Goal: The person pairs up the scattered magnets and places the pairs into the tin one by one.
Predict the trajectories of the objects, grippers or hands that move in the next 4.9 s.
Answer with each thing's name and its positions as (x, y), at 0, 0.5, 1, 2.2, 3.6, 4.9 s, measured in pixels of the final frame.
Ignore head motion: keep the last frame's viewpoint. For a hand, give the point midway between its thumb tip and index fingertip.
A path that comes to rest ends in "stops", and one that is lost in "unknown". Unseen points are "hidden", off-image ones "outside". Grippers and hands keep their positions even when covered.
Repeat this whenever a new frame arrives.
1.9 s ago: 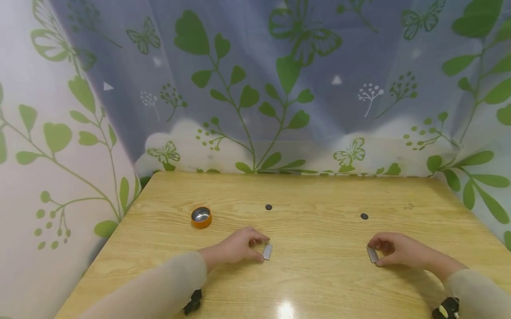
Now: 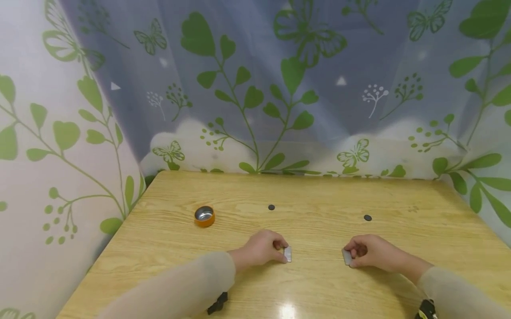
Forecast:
silver rectangular magnet: (287, 254) (299, 255) (307, 256) (318, 257) (327, 251) (316, 244)
silver rectangular magnet: (347, 257) (343, 257) (340, 257) (331, 257) (334, 253) (323, 247)
left hand: (287, 250) (296, 252) (303, 253) (314, 252) (229, 215) (216, 215)
right hand: (341, 252) (337, 253) (334, 252) (326, 253) (330, 246) (323, 238)

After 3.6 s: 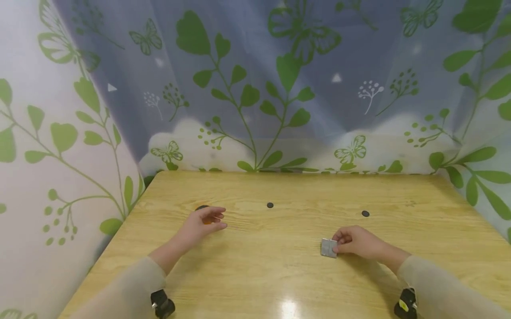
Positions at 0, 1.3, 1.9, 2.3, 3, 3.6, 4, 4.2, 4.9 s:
silver rectangular magnet: (325, 247) (314, 241) (292, 233) (269, 226) (239, 216) (225, 212) (215, 208) (211, 210) (207, 217)
silver rectangular magnet: (332, 249) (321, 243) (300, 236) (275, 228) (245, 218) (231, 215) (219, 212) (216, 212) (212, 217)
small round orange tin: (203, 210) (213, 219) stops
left hand: (228, 214) (215, 214) stops
right hand: (328, 243) (321, 235) (300, 228) (278, 221) (250, 213) (236, 209) (226, 207) (222, 207) (216, 211)

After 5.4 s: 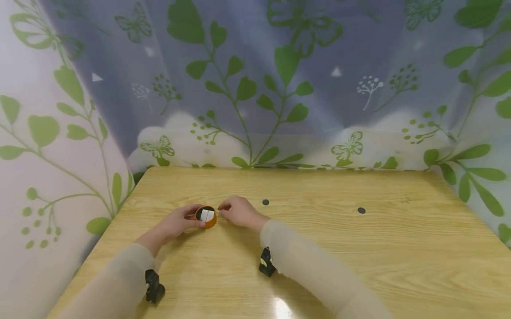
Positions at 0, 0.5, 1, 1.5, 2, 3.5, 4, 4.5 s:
black round magnet: (266, 202) (266, 202) (266, 202) (266, 202) (266, 202) (274, 210) (283, 210) (298, 213)
black round magnet: (362, 210) (362, 210) (362, 210) (362, 210) (362, 210) (338, 214) (327, 214) (319, 215)
left hand: (209, 211) (203, 207) (209, 199) (239, 198) (264, 203) (273, 207) (282, 208) (297, 210)
right hand: (221, 208) (257, 211) (303, 208) (348, 197) (361, 209) (335, 213) (325, 212) (318, 213)

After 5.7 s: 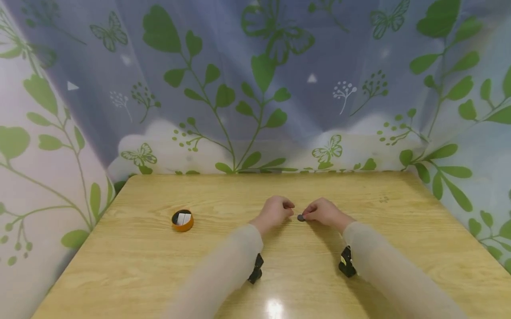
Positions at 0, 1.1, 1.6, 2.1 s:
black round magnet: (300, 218) (287, 214) (268, 210) (236, 207)
black round magnet: (303, 217) (289, 212) (271, 209) (239, 207)
left hand: (292, 208) (188, 212) stops
right hand: (300, 214) (288, 212) (269, 210) (239, 207)

